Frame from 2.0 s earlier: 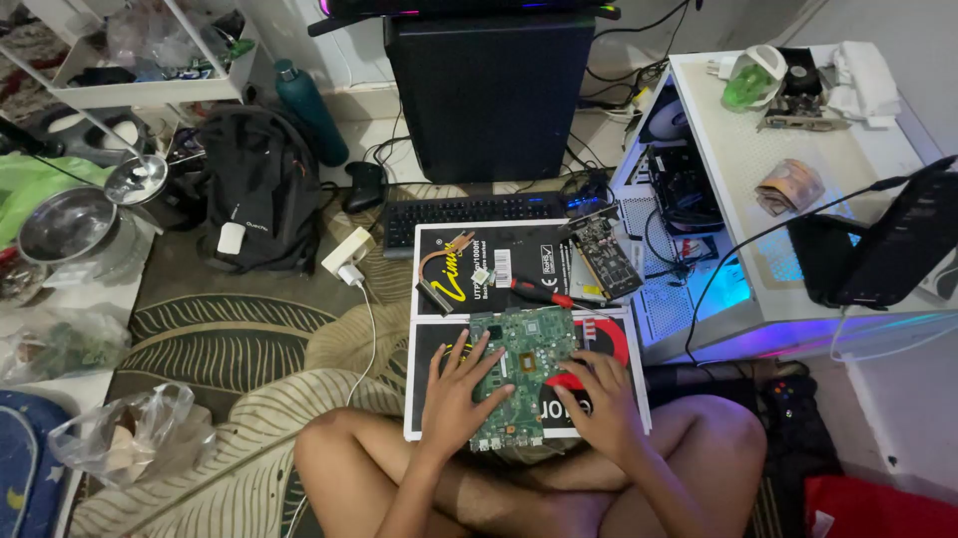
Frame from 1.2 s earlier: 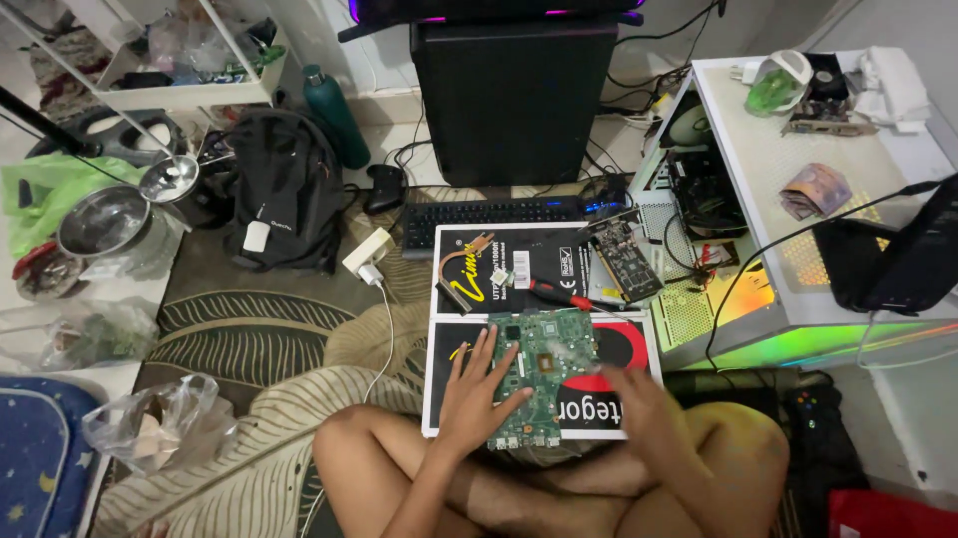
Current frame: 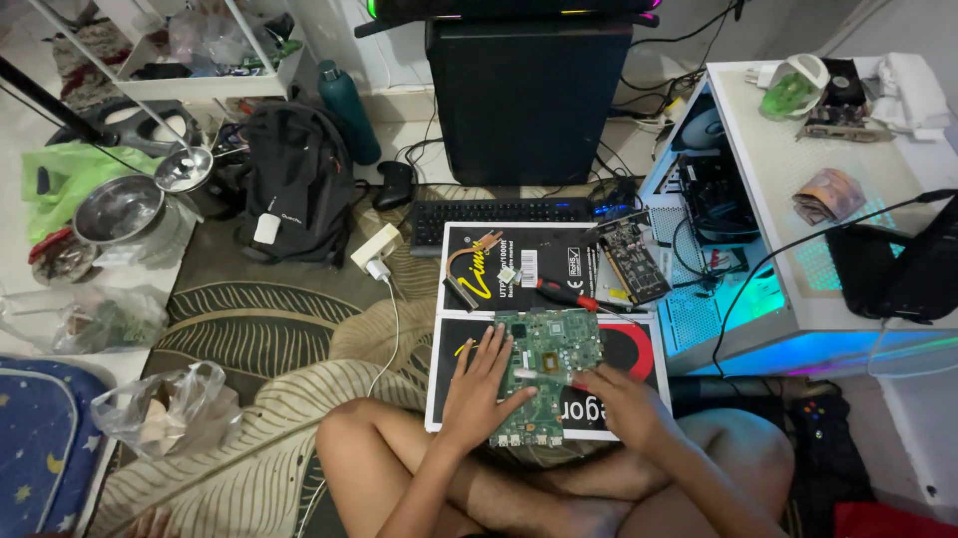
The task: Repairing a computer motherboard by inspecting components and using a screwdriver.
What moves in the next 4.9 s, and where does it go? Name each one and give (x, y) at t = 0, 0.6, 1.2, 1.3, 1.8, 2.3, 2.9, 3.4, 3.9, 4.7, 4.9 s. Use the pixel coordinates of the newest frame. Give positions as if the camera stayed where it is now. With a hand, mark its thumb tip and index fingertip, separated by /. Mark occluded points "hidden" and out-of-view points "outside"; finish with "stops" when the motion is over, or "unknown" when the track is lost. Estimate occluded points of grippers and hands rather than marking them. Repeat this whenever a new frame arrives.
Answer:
toothbrush: (584, 374) (567, 363) (601, 332) (576, 365) (573, 362) (612, 339) (574, 369) (564, 365) stops
left hand: (533, 390)/(507, 336) (535, 391)/(501, 327) (535, 389)/(499, 325) (534, 388)/(500, 326) (534, 393)/(506, 334) (532, 392)/(505, 338) (532, 391)/(507, 336) (527, 383)/(519, 371) stops
right hand: (610, 404)/(575, 379) (598, 380)/(574, 357) (622, 360)/(597, 341) (606, 384)/(572, 367) (611, 368)/(577, 361) (614, 339)/(625, 358) (613, 383)/(583, 360) (607, 373)/(573, 353) outside/(950, 271) (931, 234)/(917, 234) (931, 238)/(909, 240)

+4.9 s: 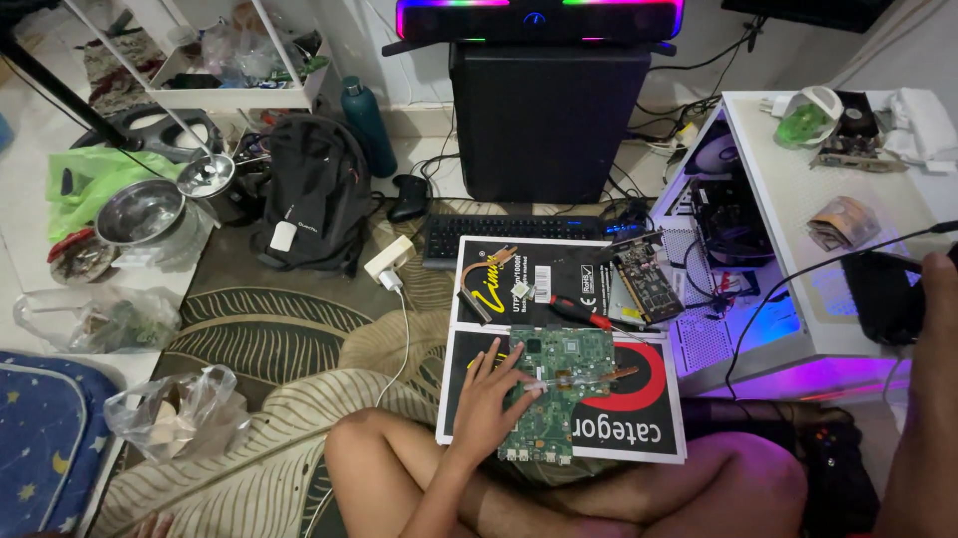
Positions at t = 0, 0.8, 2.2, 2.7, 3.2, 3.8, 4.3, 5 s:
green motherboard: (555, 390) (556, 391) (556, 391) (560, 385) (555, 384) (554, 380) (553, 362) (557, 377)
toothbrush: (581, 380) (581, 386) (588, 370) (608, 361) (605, 365) (619, 368) (600, 379) (588, 321)
left hand: (537, 394)/(530, 385) (541, 399)/(537, 385) (549, 406)/(521, 343) (553, 397)/(511, 344) (530, 358)/(511, 345) (530, 368)/(526, 338) (534, 371)/(529, 347) (543, 377)/(542, 366)
right hand: (944, 265)/(922, 267) (606, 405)/(587, 372) (615, 375)/(596, 370) (623, 388)/(611, 364) (625, 395)/(611, 369) (638, 390)/(629, 367) (631, 389)/(612, 381) (625, 333)/(607, 328)

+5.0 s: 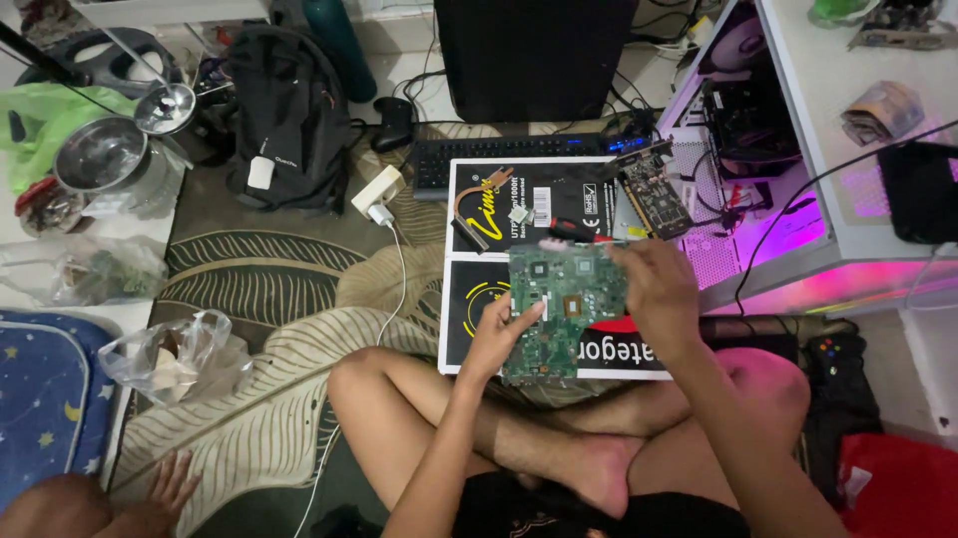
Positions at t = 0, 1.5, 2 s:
toothbrush: (593, 248) (607, 261) (587, 296)
left hand: (545, 311)/(543, 299) (557, 332)/(547, 320) (546, 313)/(547, 313)
right hand: (633, 259)/(613, 255) (647, 273)/(626, 260) (625, 304)/(599, 293)

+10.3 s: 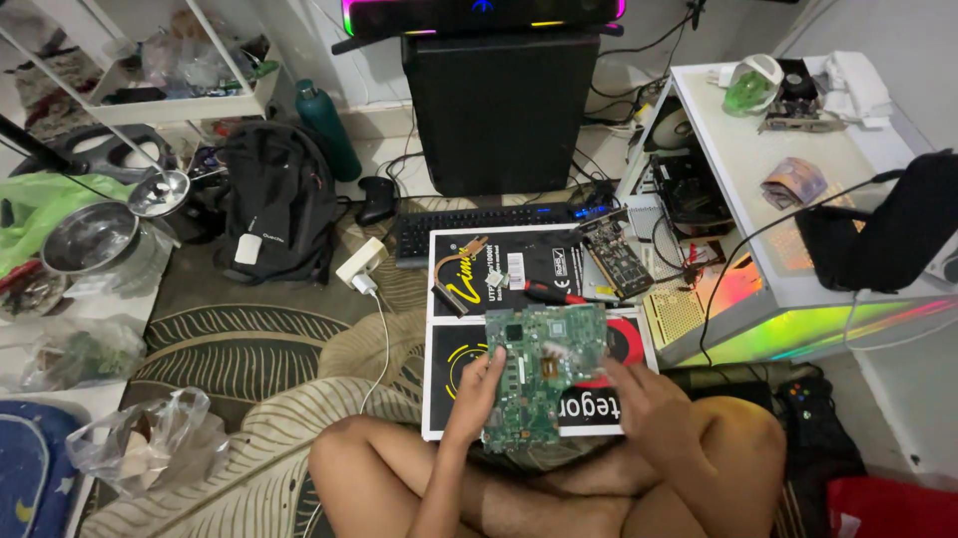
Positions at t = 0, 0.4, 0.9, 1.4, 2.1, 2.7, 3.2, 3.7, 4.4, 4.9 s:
toothbrush: (593, 365) (562, 393) (569, 389) (588, 365) (598, 341) (589, 347) (616, 338) (621, 330) (572, 349) (547, 335)
right hand: (622, 391)/(606, 359) (607, 415)/(580, 384) (602, 386)/(580, 381) (598, 364)/(588, 370) (622, 354)/(607, 351) (613, 362)/(593, 355) (634, 357)/(612, 352) (640, 353)/(612, 341) (606, 356)/(586, 350) (586, 343)/(556, 328)

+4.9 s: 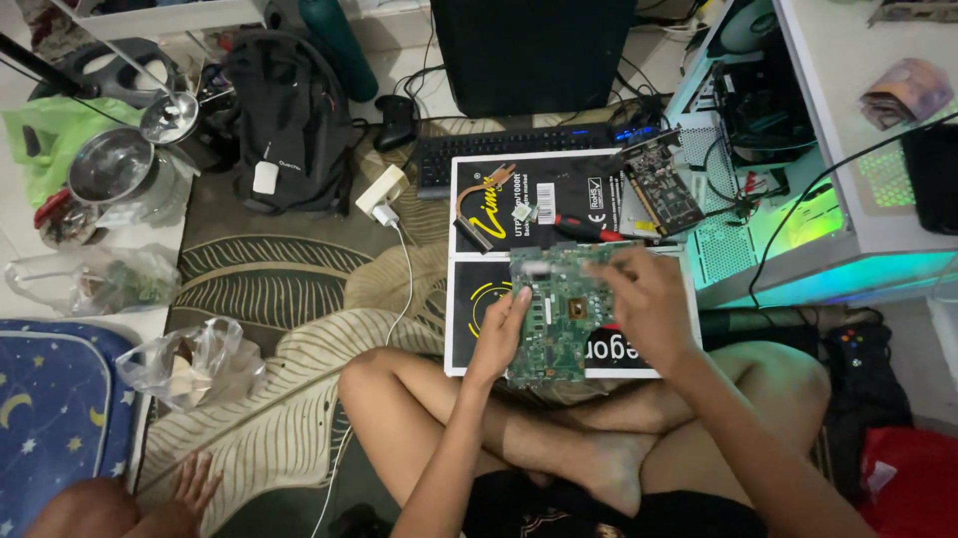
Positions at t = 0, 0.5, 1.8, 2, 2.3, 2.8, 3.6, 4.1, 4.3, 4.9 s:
green motherboard: (561, 312) (564, 321) (561, 307) (561, 310) (559, 307) (556, 304) (607, 285) stops
toothbrush: (576, 269) (571, 262) (600, 318) (621, 302) (614, 312) (635, 295) (668, 309) (628, 319) (668, 300) (703, 277)
left hand: (529, 294)/(537, 321) (527, 300)/(539, 321) (526, 292)/(540, 288) (525, 292)/(539, 288) (525, 293)/(537, 288) (520, 290)/(535, 288) (570, 308)/(577, 299) (561, 326)/(564, 317) (557, 323)/(564, 319) (563, 317)/(560, 330)
right hand: (620, 279)/(587, 262) (610, 279)/(581, 265) (651, 324)/(621, 301) (655, 325)/(629, 305) (654, 331)/(631, 308) (660, 320)/(640, 297) (680, 358)/(686, 318) (650, 366)/(641, 325) (680, 352)/(675, 313) (712, 309)/(711, 282)

